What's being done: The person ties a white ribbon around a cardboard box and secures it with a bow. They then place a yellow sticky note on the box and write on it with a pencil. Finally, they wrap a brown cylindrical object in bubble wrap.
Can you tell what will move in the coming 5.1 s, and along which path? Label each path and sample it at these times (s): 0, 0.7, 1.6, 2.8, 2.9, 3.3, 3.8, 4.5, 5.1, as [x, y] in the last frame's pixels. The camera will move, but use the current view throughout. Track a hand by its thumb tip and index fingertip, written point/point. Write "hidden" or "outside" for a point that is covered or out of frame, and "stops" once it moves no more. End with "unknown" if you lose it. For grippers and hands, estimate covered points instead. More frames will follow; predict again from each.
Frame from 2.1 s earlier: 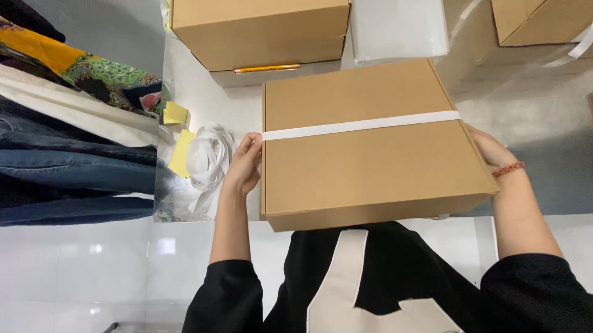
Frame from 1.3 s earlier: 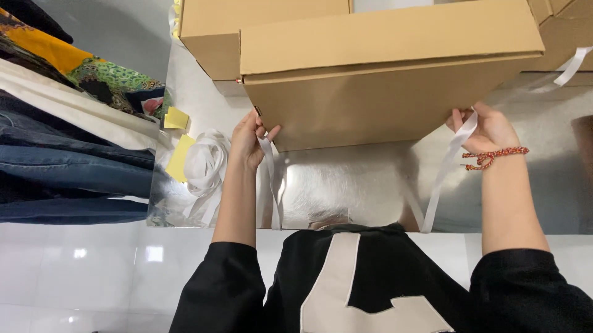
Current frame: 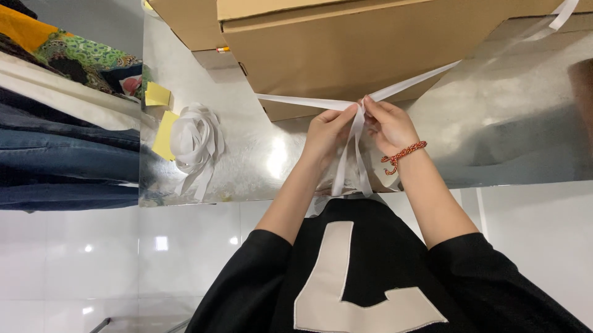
white ribbon strip: [360, 107] [360, 105] [356, 113] [348, 124] [349, 122] [352, 118] [352, 113] [350, 103] [348, 103]
left hand: [357, 106]/[353, 112] [364, 109]/[358, 105] [360, 126]/[359, 113] [339, 125]/[346, 120] [338, 126]/[345, 121] [335, 131]/[344, 131] [377, 36]/[411, 43] outside [360, 75]/[328, 84]
right hand: [366, 96]/[365, 106] [361, 97]/[368, 109] [360, 114]/[368, 115] [362, 140]/[355, 137] [362, 137]/[357, 134] [359, 119]/[363, 119] [356, 114]/[358, 121] [352, 108]/[354, 113] [354, 107]/[357, 109]

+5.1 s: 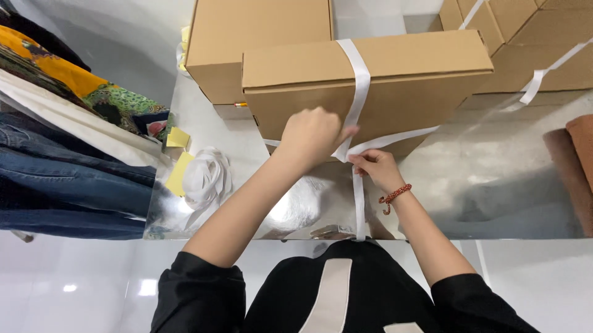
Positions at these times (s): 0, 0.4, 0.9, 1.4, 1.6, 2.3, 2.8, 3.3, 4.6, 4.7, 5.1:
flat brown cardboard box: [361, 93] [361, 93] [361, 93] [361, 93] [361, 93] [358, 86] [364, 113] [352, 113] [362, 145] stops
white ribbon strip: [345, 154] [350, 154] [351, 141] [350, 138] [346, 135] [347, 138] [348, 155] [306, 163] [368, 141] stops
left hand: [352, 131]/[326, 137] [366, 126]/[357, 132] [375, 65]/[355, 70] [365, 56]/[350, 63] [362, 59]/[347, 61] [389, 99]/[358, 46] [375, 123]/[360, 62] unknown
right hand: [350, 158]/[353, 160] [353, 159]/[354, 163] [354, 147]/[355, 155] [352, 154]/[348, 157] [345, 148]/[343, 153] [339, 154]/[337, 159] [334, 174]/[331, 179] [375, 146]/[362, 141] [389, 149]/[370, 138] [385, 169]/[367, 159] [382, 206]/[366, 196]

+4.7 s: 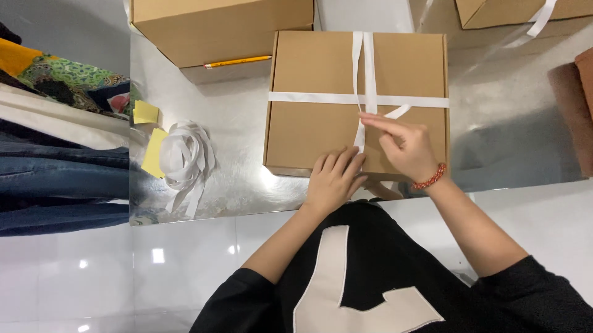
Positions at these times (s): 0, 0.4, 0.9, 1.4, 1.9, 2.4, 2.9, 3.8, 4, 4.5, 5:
white ribbon strip: [365, 101] [363, 101] [356, 103] stops
left hand: [367, 177]/[365, 154] [359, 135]/[351, 114] [351, 114]/[342, 104] [346, 118]/[343, 116] [345, 117]/[345, 116] [345, 115]/[345, 114] [347, 120]/[343, 111] [346, 125]/[343, 116] stops
right hand: [384, 131]/[363, 121] [381, 171]/[363, 161] [361, 87]/[355, 84] outside [376, 40]/[357, 32] [364, 30]/[356, 30] [373, 26]/[367, 29] [373, 29]/[367, 25] [372, 49]/[368, 37] [364, 167]/[355, 164] [369, 188]/[361, 184]

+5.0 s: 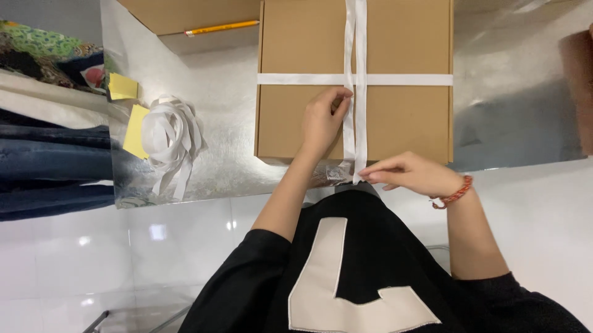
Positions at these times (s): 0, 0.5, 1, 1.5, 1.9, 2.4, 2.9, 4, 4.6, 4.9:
white ribbon strip: [355, 80] [353, 85] [353, 87] [355, 85] [355, 87] [357, 81] [354, 81] [343, 86] stops
right hand: [372, 173]/[362, 168] [370, 25]/outside [361, 8]/[357, 6] outside outside [380, 45]/[381, 33] [360, 151]/[360, 144] [352, 42]/[356, 47] [355, 40]/[359, 47] [351, 51]/[355, 57]

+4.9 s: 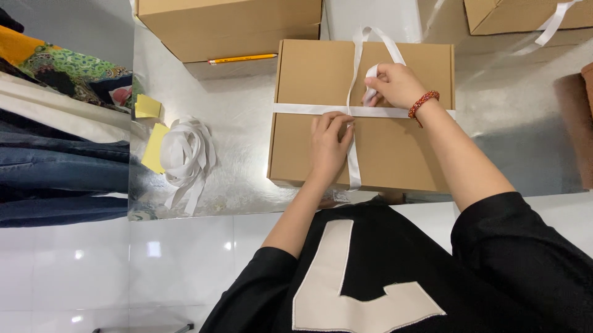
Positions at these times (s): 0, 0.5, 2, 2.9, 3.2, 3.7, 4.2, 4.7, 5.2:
white ribbon strip: [354, 111] [358, 111] [367, 112] [366, 112] [367, 113] [374, 119] [370, 114] [365, 115] [365, 111]
left hand: [351, 128]/[351, 120] [363, 128]/[359, 120] [355, 121]/[340, 109] [356, 134]/[353, 130] [351, 151]/[351, 149] [333, 123]/[336, 121] [329, 120]/[333, 116] [359, 103]/[355, 92] [372, 50]/[365, 47]
right hand: [364, 81]/[367, 86] [367, 91]/[373, 91] [382, 160]/[377, 158] [368, 125]/[365, 115] [363, 88]/[356, 87] [368, 158]/[354, 152] [361, 136]/[351, 129] [359, 131]/[349, 128] [363, 62]/[369, 73]

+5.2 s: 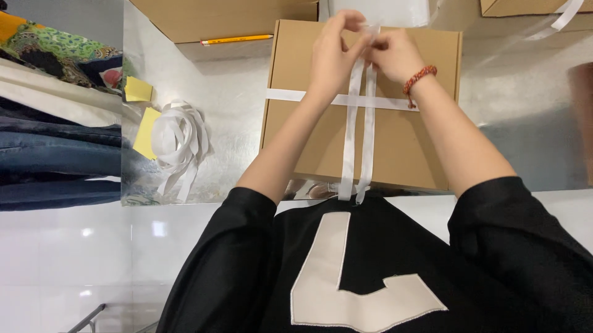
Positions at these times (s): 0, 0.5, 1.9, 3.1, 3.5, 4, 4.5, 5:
white ribbon strip: [361, 102] [362, 100] [362, 92] [400, 116] [399, 122] [396, 130] [395, 128] [387, 138]
left hand: [369, 36]/[362, 32] [371, 121]/[353, 109] [372, 106]/[358, 120] [389, 122]/[378, 133] [379, 127]/[400, 122] [370, 133]/[391, 131] [370, 129]/[391, 129] [365, 141]/[359, 142]
right hand: [362, 48]/[368, 61] [354, 26]/[371, 36] [362, 4]/[357, 15] [475, 56]/[468, 73] [461, 91]/[456, 106] [459, 151]/[458, 156] [422, 149]/[420, 151] [422, 166]/[415, 173]

